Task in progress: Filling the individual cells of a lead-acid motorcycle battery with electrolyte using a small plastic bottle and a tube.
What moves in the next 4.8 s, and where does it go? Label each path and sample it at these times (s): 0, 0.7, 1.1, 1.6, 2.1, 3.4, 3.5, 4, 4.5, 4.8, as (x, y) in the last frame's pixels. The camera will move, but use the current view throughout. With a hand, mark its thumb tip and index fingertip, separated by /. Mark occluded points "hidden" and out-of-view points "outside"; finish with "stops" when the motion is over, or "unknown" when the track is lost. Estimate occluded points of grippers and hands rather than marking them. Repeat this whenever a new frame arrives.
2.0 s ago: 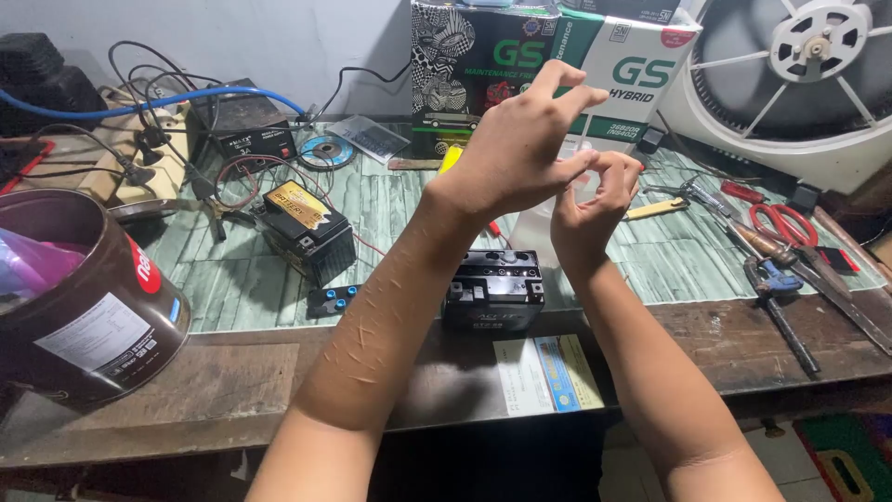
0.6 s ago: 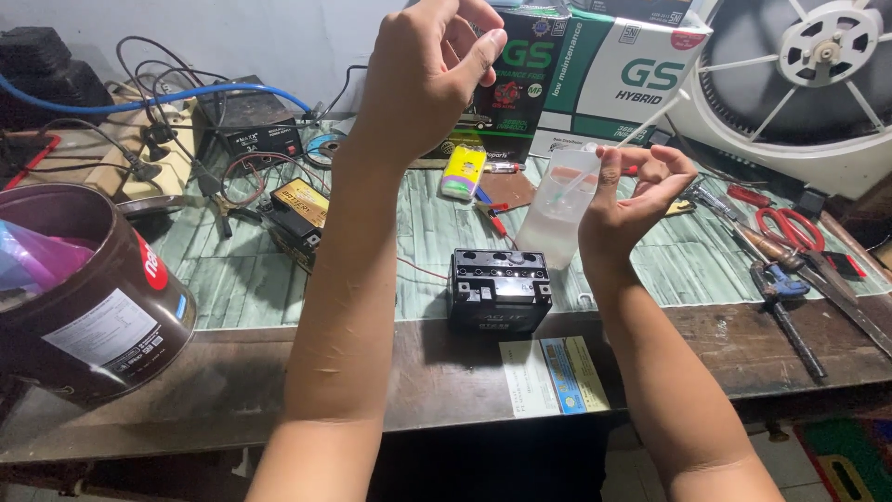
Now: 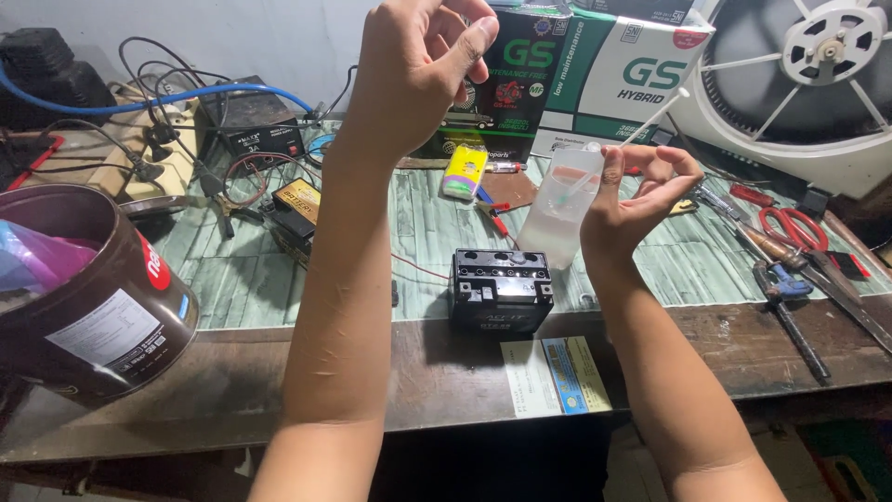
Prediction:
thin clear plastic syringe: (620, 145) (606, 176) (580, 182) (554, 187) (539, 207) (549, 200) (549, 213) (545, 208) (522, 213) (523, 201)
left hand: (490, 27)/(491, 27) (528, 143)/(515, 143) (437, 216)/(443, 215) (463, 219)/(462, 224) (496, 251)/(493, 247) (500, 247)/(486, 254) (504, 251)/(491, 257) (497, 252)/(493, 245) (496, 247)/(485, 239) (502, 246)/(487, 248)
right hand: (619, 151)/(657, 153) (598, 181)/(677, 150) (574, 186)/(629, 149) (541, 196)/(585, 160) (517, 206)/(599, 142) (613, 150)/(550, 218) (615, 163)/(558, 224) (626, 152)/(573, 212) (519, 191)/(498, 181) (526, 191)/(597, 130)

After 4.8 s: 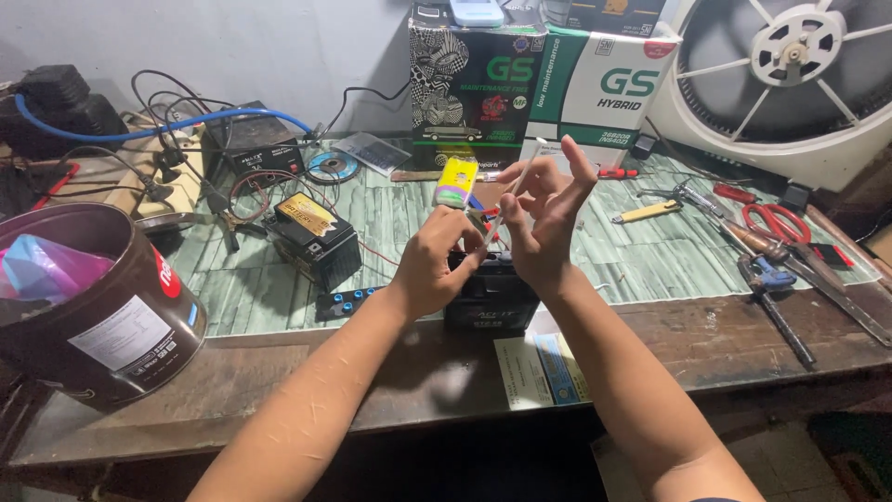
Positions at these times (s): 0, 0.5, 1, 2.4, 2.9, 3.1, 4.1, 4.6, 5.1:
thin clear plastic syringe: (506, 206) (502, 208) (499, 209) (493, 223) (487, 229) (490, 223) (582, 154) (572, 160) (572, 156)
left hand: (489, 249)/(476, 252) (484, 246)/(473, 253) (480, 244)/(475, 253) (481, 247)/(474, 256) (482, 247)/(473, 256) (482, 247)/(476, 245) (598, 159)/(582, 132) (585, 152)/(572, 146) (594, 154)/(572, 150)
right hand: (507, 196)/(569, 138) (486, 217)/(538, 126) (492, 213)/(552, 120) (494, 215)/(507, 172) (490, 215)/(499, 196) (490, 210)/(505, 185) (579, 137)/(598, 136) (564, 139)/(583, 142) (597, 141)/(588, 148)

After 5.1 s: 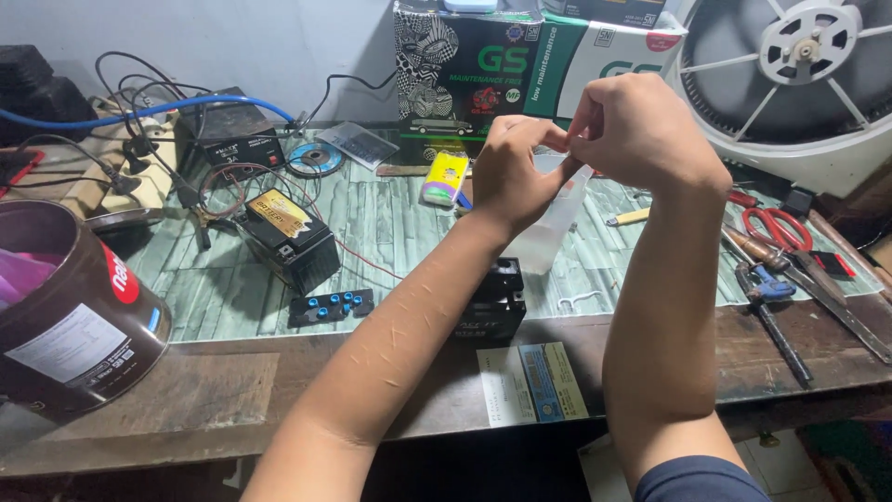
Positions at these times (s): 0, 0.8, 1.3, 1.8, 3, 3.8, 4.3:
thin clear plastic syringe: (566, 158) (558, 160) (561, 146) (564, 142) (575, 141) (569, 137) (563, 140)
left hand: (589, 156)/(566, 151) (576, 145)/(558, 150) (573, 149)/(557, 150) (568, 155)/(558, 153) (572, 145)/(556, 154) (569, 161)/(561, 158) (574, 155)/(539, 146)
right hand: (593, 142)/(583, 149) (580, 133)/(579, 126) (574, 120)/(586, 112) (575, 103)/(600, 87) (578, 79)/(603, 52) (588, 75)/(598, 67) (575, 93)/(588, 78)

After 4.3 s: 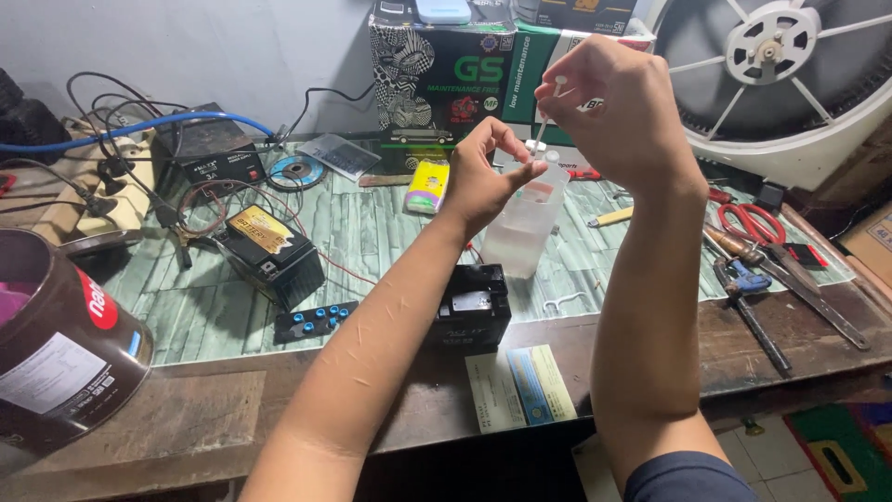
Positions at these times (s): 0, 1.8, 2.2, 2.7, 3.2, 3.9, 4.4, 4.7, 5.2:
thin clear plastic syringe: (535, 149) (474, 194) (458, 214) (445, 226) (454, 235) stops
left hand: (547, 163)/(513, 155) (351, 93)/(363, 119) (383, 102)/(385, 118) (452, 130)/(446, 194) (491, 167)/(485, 207) (491, 161)/(484, 196) (484, 160)/(484, 199) (485, 149)/(478, 210) (489, 154)/(465, 248)
right hand: (543, 104)/(554, 89) (471, 234)/(472, 220) (458, 240)/(464, 233) (472, 234)/(470, 209) (517, 213)/(526, 180) (504, 225)/(508, 195) (521, 214)/(529, 185) (517, 215)/(524, 184) (506, 235)/(512, 201)

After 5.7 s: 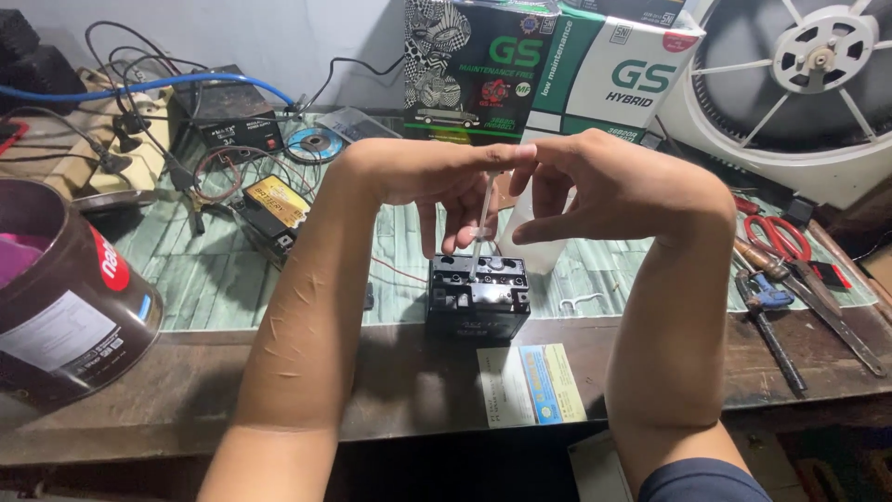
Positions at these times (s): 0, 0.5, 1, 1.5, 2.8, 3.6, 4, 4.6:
left hand: (531, 145)/(484, 239) (527, 143)/(496, 245) (511, 134)/(481, 236) (518, 145)/(485, 233) (537, 150)/(483, 230) (534, 152)/(484, 236) (524, 142)/(485, 236) (516, 148)/(486, 234)
right hand: (518, 240)/(519, 203) (522, 245)/(522, 205) (497, 212)/(505, 201) (484, 241)/(494, 231) (450, 257)/(466, 235) (462, 258)/(481, 239) stops

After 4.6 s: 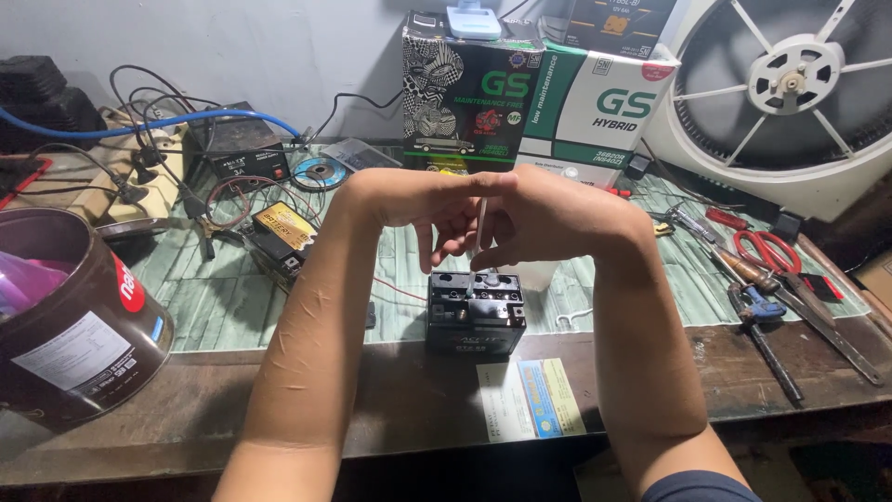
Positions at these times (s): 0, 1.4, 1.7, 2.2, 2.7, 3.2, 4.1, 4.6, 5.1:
thin clear plastic syringe: (478, 245) (478, 255) (473, 248) (473, 248) (472, 257) (469, 263) (485, 248) (610, 155) (578, 183)
left hand: (505, 171)/(481, 251) (519, 200)/(476, 252) (488, 176)/(455, 199) (457, 253)/(446, 245) (472, 284)/(462, 284) (468, 280)/(467, 286) (471, 283)/(476, 266) (456, 270)/(472, 259) (460, 280)/(470, 270)
right hand: (454, 273)/(473, 255) (471, 272)/(494, 241) (470, 261)/(480, 245) (449, 162)/(461, 256) (442, 198)/(463, 258) (433, 225)/(460, 260) (487, 241)/(492, 227) (628, 122)/(641, 119) (583, 158)/(589, 158)

